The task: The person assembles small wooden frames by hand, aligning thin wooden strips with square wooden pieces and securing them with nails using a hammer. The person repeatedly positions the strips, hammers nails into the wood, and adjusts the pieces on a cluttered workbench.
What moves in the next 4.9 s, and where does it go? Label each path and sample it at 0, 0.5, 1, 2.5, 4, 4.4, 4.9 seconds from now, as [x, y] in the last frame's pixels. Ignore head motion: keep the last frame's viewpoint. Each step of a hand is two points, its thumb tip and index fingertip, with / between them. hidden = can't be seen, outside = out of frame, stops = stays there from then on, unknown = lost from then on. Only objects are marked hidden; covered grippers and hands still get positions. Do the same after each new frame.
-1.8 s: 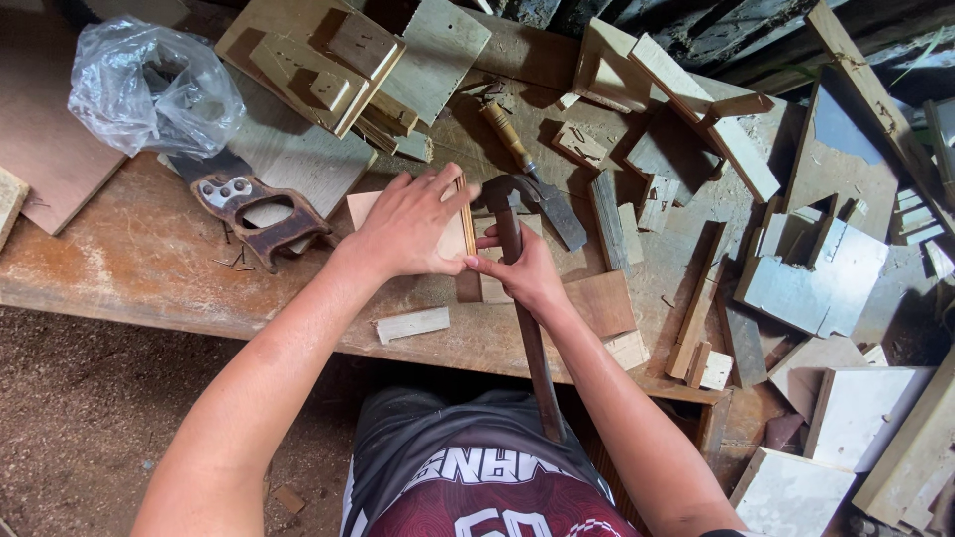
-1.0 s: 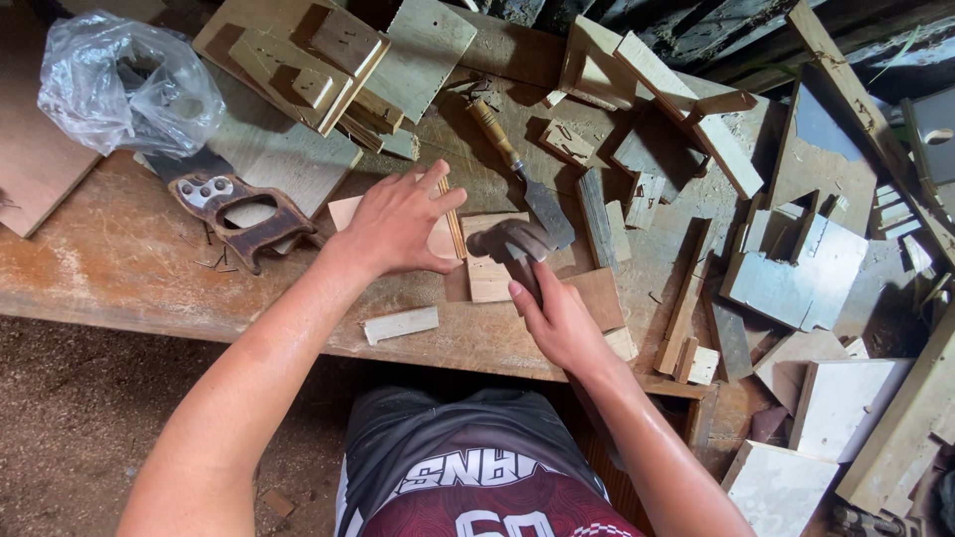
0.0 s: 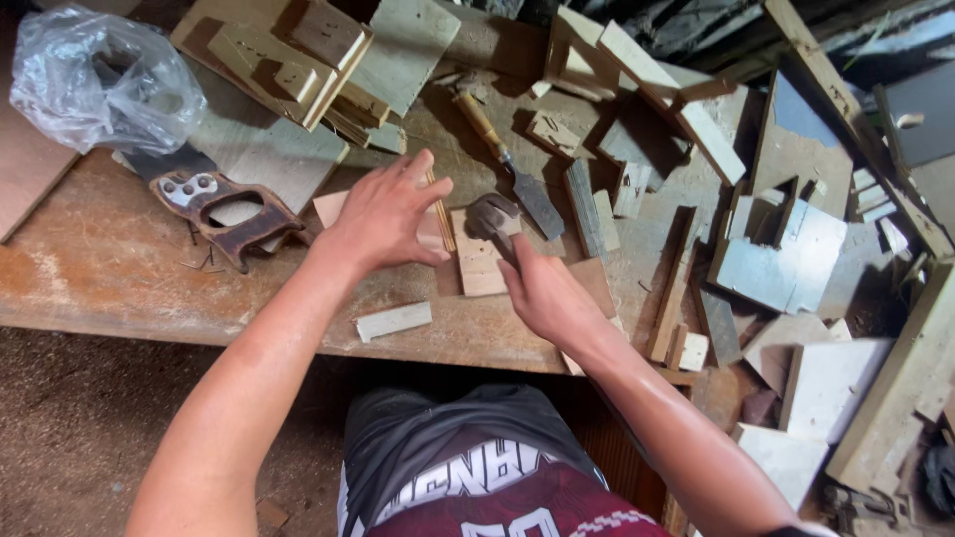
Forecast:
claw hammer: [516, 261] [542, 268] [521, 265] [500, 273] [491, 247] [519, 274] [505, 226]
joined square plywood pieces: [419, 221] [419, 221] [415, 214] [390, 227] [387, 234] [388, 239] [388, 243]
left hand: [443, 269]/[449, 186] [441, 266]/[446, 175] [449, 271]/[391, 241] [413, 269]/[384, 245] [407, 279]/[394, 263] [408, 288]/[409, 273] [418, 289]/[411, 277]
right hand: [503, 252]/[518, 247] [517, 248]/[526, 233] [483, 248]/[501, 231] [487, 281]/[489, 244] [461, 259]/[482, 229] [513, 292]/[523, 269] [496, 243]/[509, 227]

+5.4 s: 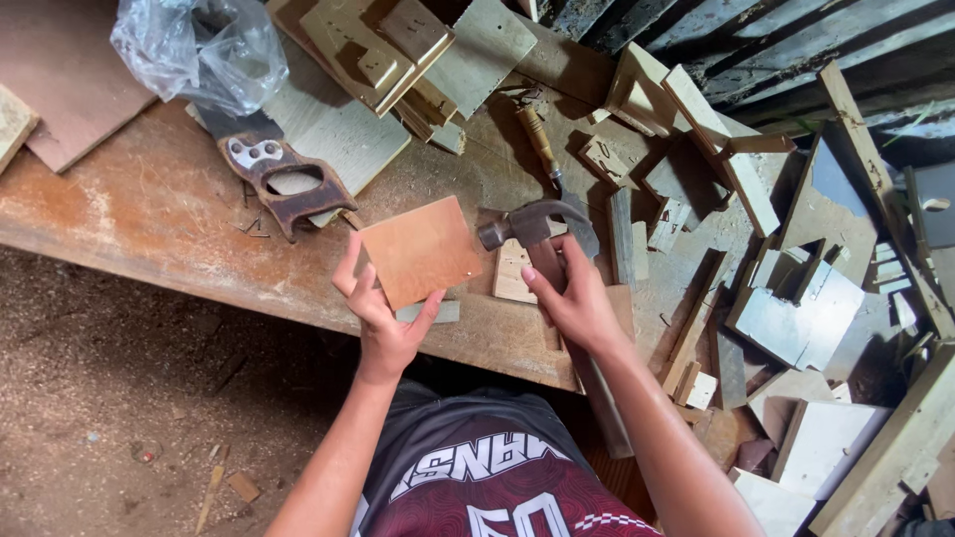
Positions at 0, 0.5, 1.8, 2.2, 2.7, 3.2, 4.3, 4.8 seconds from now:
claw hammer: [555, 283] [531, 320] [560, 296] [567, 304] [548, 289] [551, 286] [550, 292] [571, 296]
joined square plywood pieces: [422, 252] [441, 287] [486, 289] [488, 274] [473, 268] [473, 268] [474, 268] [484, 270]
left hand: [441, 290]/[367, 259] [438, 337]/[392, 355] [483, 296]/[485, 238] [507, 308]/[503, 232] [513, 311]/[516, 246] [515, 310]/[516, 247] [515, 310]/[514, 248] [525, 302]/[514, 234]
right hand: [521, 271]/[541, 256] [499, 292]/[509, 281] [546, 284]/[561, 262] [553, 311]/[571, 284] [536, 297]/[552, 276] [539, 294]/[552, 270] [538, 302]/[549, 281] [557, 300]/[574, 281]

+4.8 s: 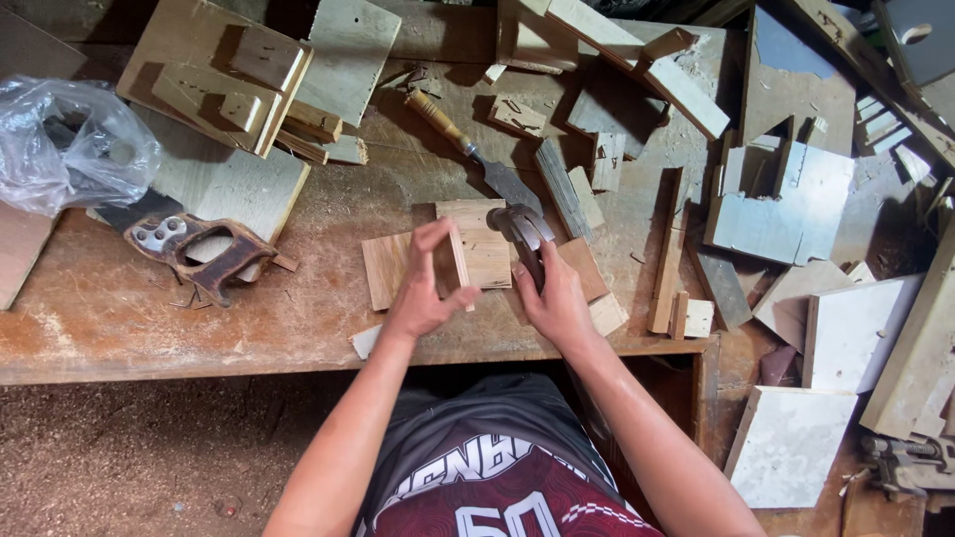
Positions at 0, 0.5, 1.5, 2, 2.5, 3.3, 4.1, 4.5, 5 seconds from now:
claw hammer: [533, 261] [550, 275] [448, 262] [470, 248] [476, 247] [478, 245] [477, 257] [477, 275] [461, 274]
joined square plywood pieces: [428, 265] [443, 275] [370, 300] [389, 248] [387, 227] [369, 232] [372, 228] [374, 233] [379, 234]
left hand: [478, 285]/[449, 219] [423, 263]/[423, 247] [367, 247]/[395, 230] [374, 226]/[399, 216] [416, 275]/[392, 252] [396, 277]/[362, 246] [407, 265]/[365, 246] [415, 273]/[365, 253] [417, 275]/[369, 256]
right hand: [519, 270]/[533, 245] [534, 276]/[548, 254] [408, 292]/[420, 228] [429, 263]/[451, 213] [437, 251]/[460, 207] [435, 259]/[458, 207] [467, 281]/[468, 238] [472, 302]/[471, 255] [467, 302]/[465, 264]

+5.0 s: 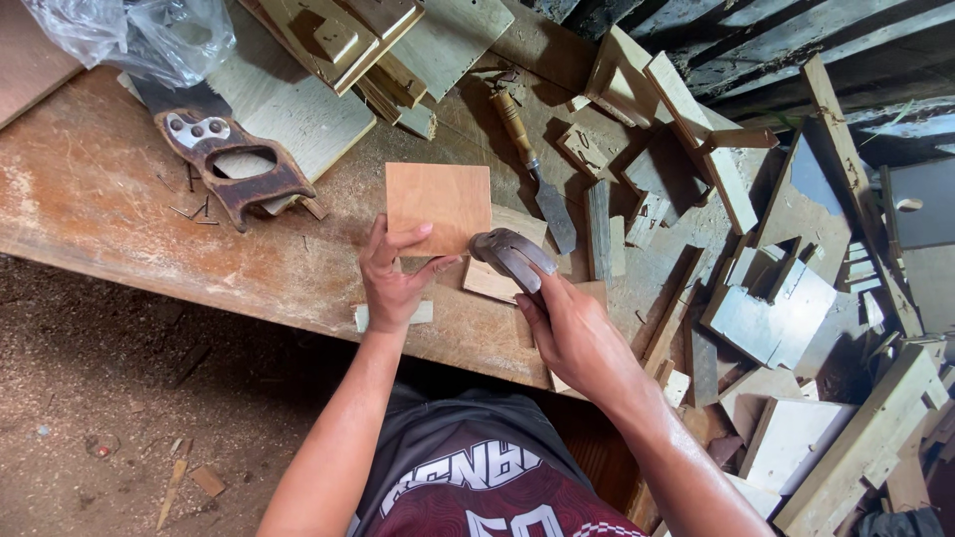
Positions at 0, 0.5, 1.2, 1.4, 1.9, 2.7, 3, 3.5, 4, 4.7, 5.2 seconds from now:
claw hammer: [522, 273] [532, 284] [518, 280] [555, 307] [534, 277] [570, 292] [544, 275] [557, 282] [535, 240] [524, 276] [519, 266]
joined square plywood pieces: [439, 209] [440, 211] [436, 205] [437, 206] [445, 210] [448, 212] [450, 219] [423, 198] stops
left hand: [460, 262]/[425, 228] [460, 256]/[423, 229] [463, 258]/[428, 229] [462, 259]/[426, 232] [463, 255]/[430, 230] [465, 266]/[438, 241] [464, 264]/[438, 240] [436, 245]/[415, 218] [439, 251]/[410, 222] stops
right hand: [521, 301]/[528, 264] [540, 316]/[537, 284] [535, 315]/[533, 285] [541, 321]/[538, 295] [542, 308]/[540, 282] [555, 317]/[550, 299] [542, 299]/[544, 285] [538, 295]/[546, 280] [477, 252]/[506, 221] [521, 296]/[522, 280] [529, 296]/[532, 283]

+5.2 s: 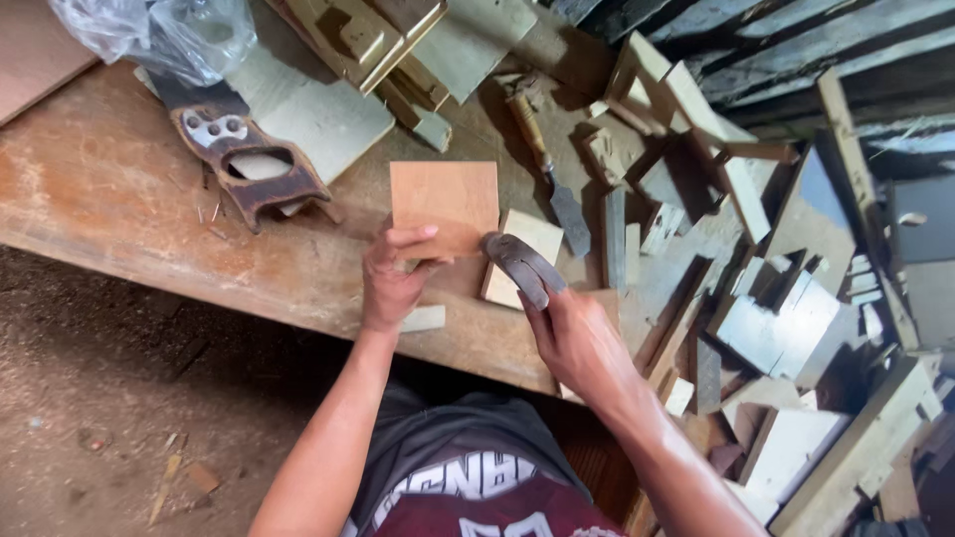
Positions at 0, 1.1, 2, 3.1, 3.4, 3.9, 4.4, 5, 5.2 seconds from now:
claw hammer: [531, 279] [544, 287] [531, 287] [527, 290] [520, 285] [576, 285] [517, 287] [562, 262] [550, 261]
right hand: [541, 309]/[544, 297] [541, 314]/[539, 287] [540, 313]/[546, 296] [540, 320]/[538, 298] [531, 313]/[540, 299] [546, 301]/[541, 281] [520, 308]/[531, 312] [519, 268]/[538, 264] [502, 261]/[520, 249]

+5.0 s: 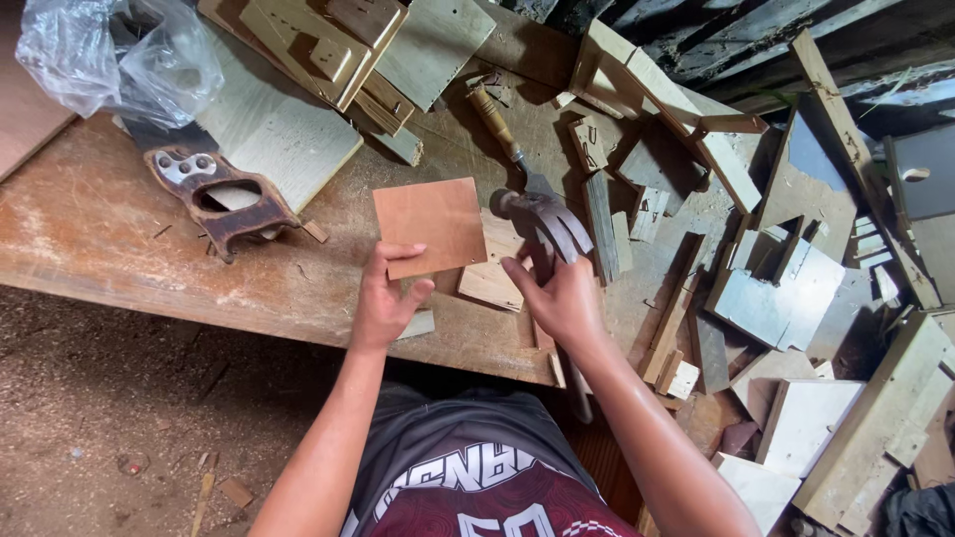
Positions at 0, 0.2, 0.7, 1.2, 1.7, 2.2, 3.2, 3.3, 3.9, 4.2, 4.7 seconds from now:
claw hammer: [548, 254] [537, 254] [536, 252] [534, 254] [551, 260] [489, 261] [479, 272] [490, 260] [551, 267] [541, 266] [545, 290]
joined square plywood pieces: [430, 227] [434, 230] [433, 228] [434, 246] [422, 200] [422, 202] [411, 203] [416, 197] [395, 195] [412, 250] [423, 276]
left hand: [433, 276]/[417, 253] [433, 275]/[420, 252] [436, 267]/[407, 231] [433, 239]/[413, 216] [420, 245]/[402, 226] [420, 254]/[404, 234] [410, 249]/[392, 233] [410, 245]/[390, 231] [386, 215]/[359, 190] [366, 210]/[360, 199] [394, 233]/[366, 197]
right hand: [506, 265]/[525, 259] [488, 259]/[506, 245] [483, 263]/[505, 235] [487, 236]/[507, 215] [519, 255]/[525, 245] [501, 292]/[509, 273] [485, 288]/[497, 278] [488, 290]/[497, 275] [531, 272]/[542, 272] [525, 269]/[548, 258] [460, 288]/[469, 255]

